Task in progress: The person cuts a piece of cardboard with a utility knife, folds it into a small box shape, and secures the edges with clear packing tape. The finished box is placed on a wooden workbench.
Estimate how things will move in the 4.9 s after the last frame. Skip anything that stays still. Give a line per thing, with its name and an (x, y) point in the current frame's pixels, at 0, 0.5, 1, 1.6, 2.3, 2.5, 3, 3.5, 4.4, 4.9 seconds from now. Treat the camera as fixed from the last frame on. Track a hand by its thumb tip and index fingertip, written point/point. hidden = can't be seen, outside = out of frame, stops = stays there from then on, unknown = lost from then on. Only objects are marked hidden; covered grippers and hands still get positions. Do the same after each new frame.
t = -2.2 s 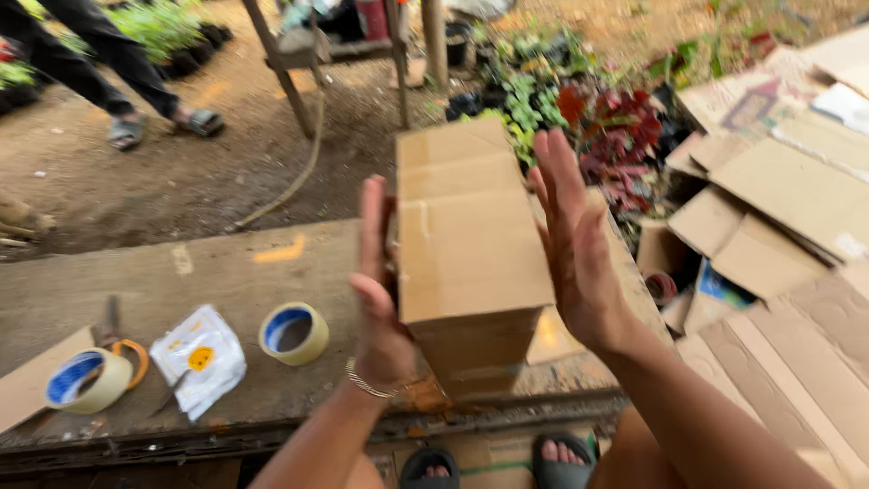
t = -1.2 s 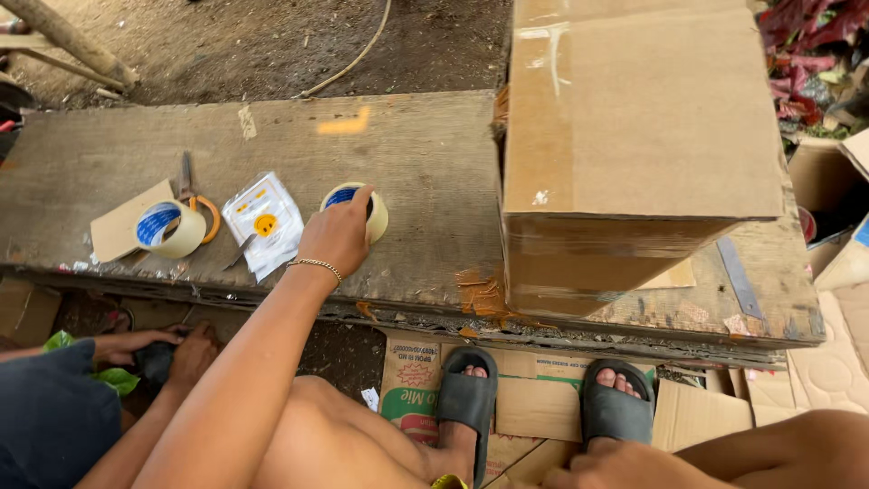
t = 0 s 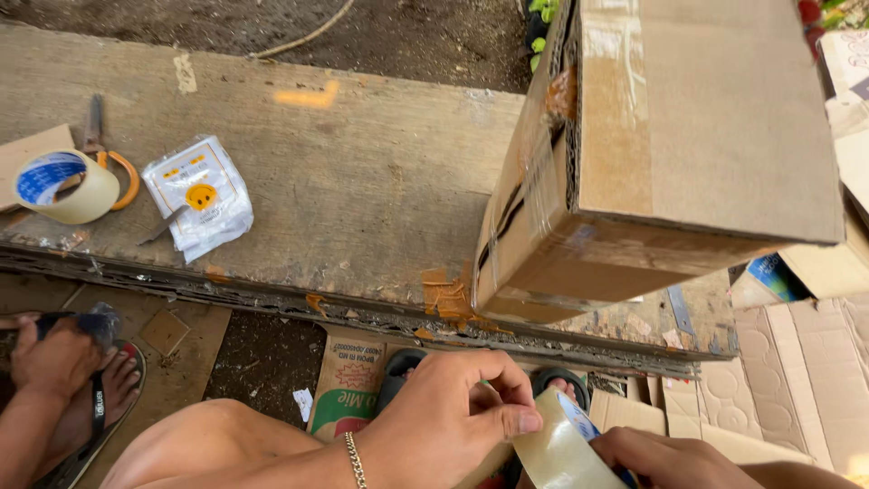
brown cardboard box: (659, 163) (659, 163) (659, 163) (659, 163) (659, 163) (659, 163) (616, 172) (647, 182) (629, 169) (618, 169)
clear packing tape roll: (570, 446) (631, 422) outside outside outside outside outside (775, 8) outside (756, 185)
left hand: (536, 422)/(523, 412) (516, 381)/(502, 385) (530, 97)/(521, 131) (543, 45)/(513, 86) (500, 78)/(466, 67) outside (519, 89)/(530, 5) (642, 75)/outside (615, 222)/outside (597, 219)/(632, 5)
right hand: (620, 483)/(601, 465) (662, 434)/(658, 393) outside (724, 4)/outside outside outside outside outside (793, 78)/(798, 136) (702, 152)/(735, 190)

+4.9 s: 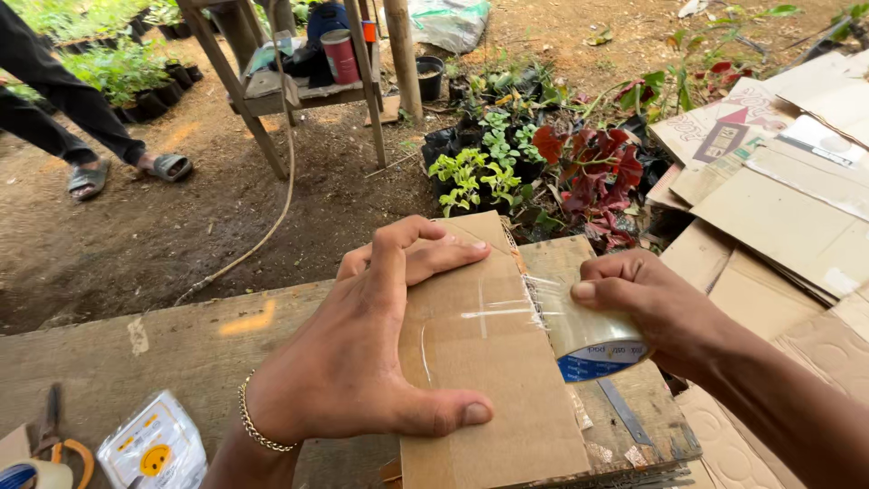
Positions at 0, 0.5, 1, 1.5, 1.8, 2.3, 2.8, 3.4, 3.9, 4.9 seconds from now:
brown cardboard box: (489, 353) (445, 321) (445, 296) (455, 288) (456, 284) (455, 285) (463, 282) (468, 278) (464, 280) (455, 285)
clear packing tape roll: (597, 333) (549, 365) (463, 357) (476, 363) (506, 360) (487, 359) (473, 366) (498, 356) (494, 361) (485, 379)
left hand: (475, 417)/(449, 237) (423, 336)/(439, 185) (408, 242)/(367, 216) (426, 341)/(390, 192) (430, 329)/(387, 187) (427, 332)/(394, 184) (425, 341)/(415, 180) (301, 284)/(304, 150) (419, 307)/(324, 181) (364, 302)/(365, 209)
right hand: (570, 289)/(609, 312) (572, 346)/(561, 344) (455, 378)/(461, 344) (468, 373)/(474, 340) (506, 364)/(503, 335) (484, 374)/(491, 341) (462, 380)/(470, 352) (499, 369)/(505, 338) (493, 373)/(501, 343) (481, 392)/(491, 366)

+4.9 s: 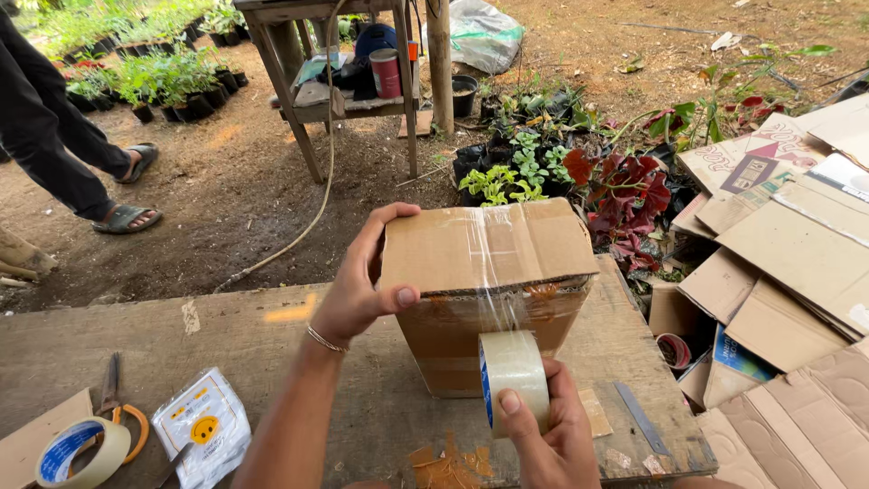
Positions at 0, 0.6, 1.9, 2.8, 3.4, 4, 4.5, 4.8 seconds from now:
brown cardboard box: (489, 292) (489, 292) (479, 292) (472, 291) (464, 276) (451, 271) (469, 281) (475, 285)
clear packing tape roll: (513, 382) (524, 384) (512, 370) (511, 375) (527, 395) (501, 403) (514, 402) (514, 402)
grey utility knife blade: (641, 417) (641, 417) (641, 417) (641, 417) (641, 417) (641, 417) (626, 400) (614, 398)
left hand: (416, 298)/(414, 215) (435, 330)/(419, 213) (559, 189)/(493, 240) (594, 262)/(503, 217) (610, 282)/(548, 244) (581, 325)/(533, 269) (591, 308)/(541, 246) (579, 296)/(543, 235)
right hand: (509, 393)/(518, 370) (524, 395)/(529, 362) (506, 381)/(515, 353) (497, 391)/(504, 363) (523, 454)/(527, 399) (495, 407)/(487, 409) (617, 421)/(642, 403) (633, 393)/(636, 396)

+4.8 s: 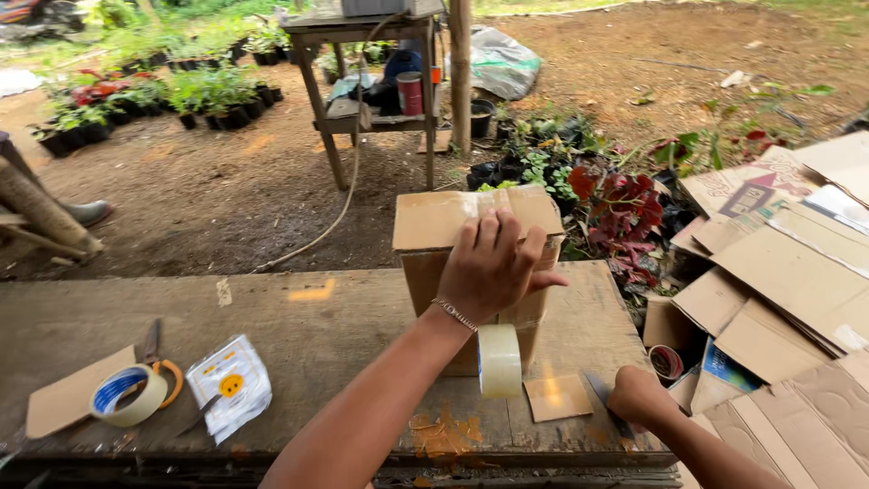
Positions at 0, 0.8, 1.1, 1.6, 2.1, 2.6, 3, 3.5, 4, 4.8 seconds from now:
clear packing tape roll: (498, 360) (498, 360) (503, 358) (518, 378) (515, 382) (512, 381) (526, 374) (547, 382) (511, 395) (405, 342)
grey utility knife blade: (606, 399) (595, 325) (569, 304) (532, 302) (512, 299) (596, 374) (599, 366) stops
left hand: (566, 283)/(534, 225) (483, 287)/(456, 267) (506, 336)/(477, 323) (510, 331)/(524, 326) (510, 337)/(526, 340) (514, 344)/(526, 342) (527, 335)/(536, 333) (546, 347)/(555, 349) (528, 348)/(523, 351) (358, 327)/(370, 316)
right hand: (624, 397)/(628, 402) (600, 338)/(609, 329) (587, 320)/(588, 310) (561, 309)/(547, 305) (535, 310)/(525, 297) (613, 363)/(606, 363) (583, 315)/(583, 309) unknown

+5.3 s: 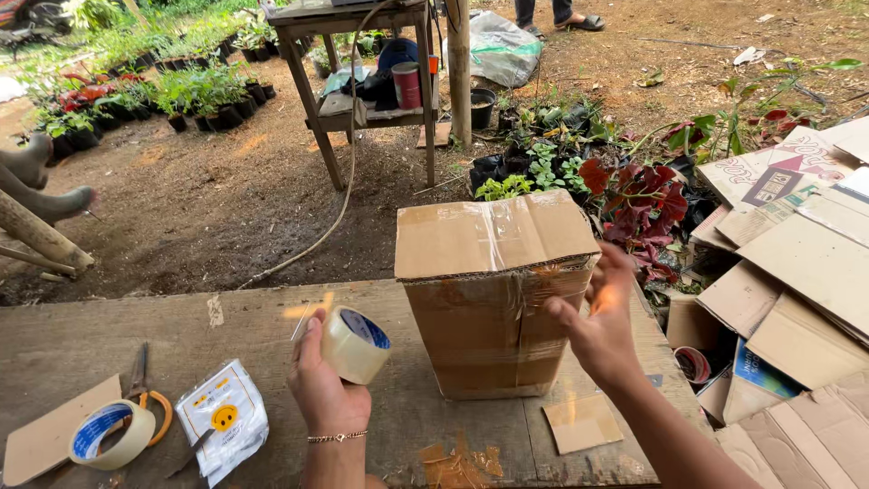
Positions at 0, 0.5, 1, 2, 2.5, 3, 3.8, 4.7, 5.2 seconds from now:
brown cardboard box: (496, 292) (515, 287) (543, 285) (536, 330) (523, 328) stops
clear packing tape roll: (354, 344) (389, 309) (452, 235) (413, 292) (403, 388) outside outside (631, 264) (609, 279)
left hand: (309, 324)/(319, 312) (366, 308)/(389, 308) (433, 295)/(423, 221) (529, 356)/(402, 273) (383, 414)/(372, 367) outside/(493, 463) (478, 470)/(504, 474) (475, 306)/(469, 310) (488, 318)/(482, 323)
right hand: (551, 298)/(601, 242) (606, 238)/(568, 218) (634, 299)/(645, 226) (633, 340)/(572, 237) (627, 423)/(665, 365) outside/(559, 472) outside/(645, 486) (591, 284)/(552, 232) (582, 297)/(539, 239)

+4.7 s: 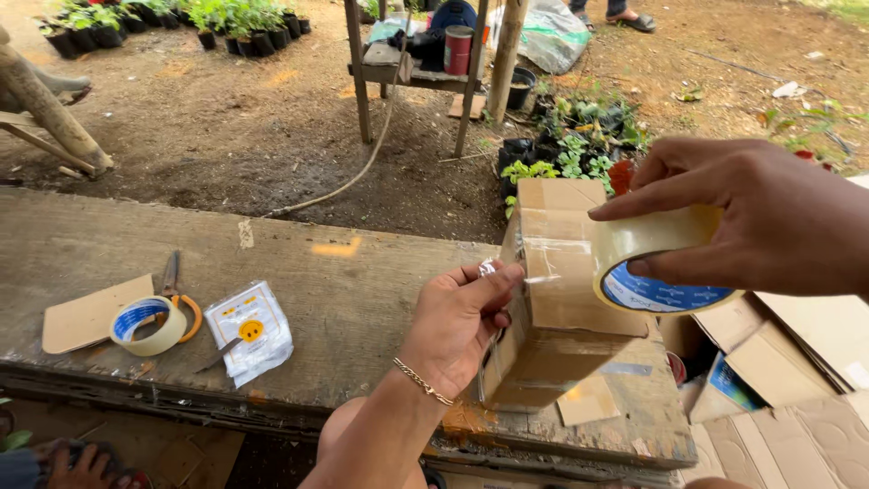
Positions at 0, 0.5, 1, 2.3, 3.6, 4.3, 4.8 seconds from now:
brown cardboard box: (563, 292) (563, 292) (563, 292) (563, 292) (571, 289) (574, 280) (586, 266)
clear packing tape roll: (665, 258) (644, 267) (640, 268) (650, 261) (645, 269) (627, 278) (736, 347)
left hand: (511, 271)/(504, 274) (518, 285)/(510, 288) (511, 280)/(518, 293) (503, 300)/(483, 299) (531, 334)/(498, 227) (596, 358)/(556, 164) (597, 368)/(578, 194)
right hand: (625, 270)/(597, 218) (616, 279)/(584, 222) (618, 277)/(588, 226) (626, 268)/(594, 219) (629, 269)/(586, 225) (629, 222)/(629, 268) (693, 300)/(728, 326)

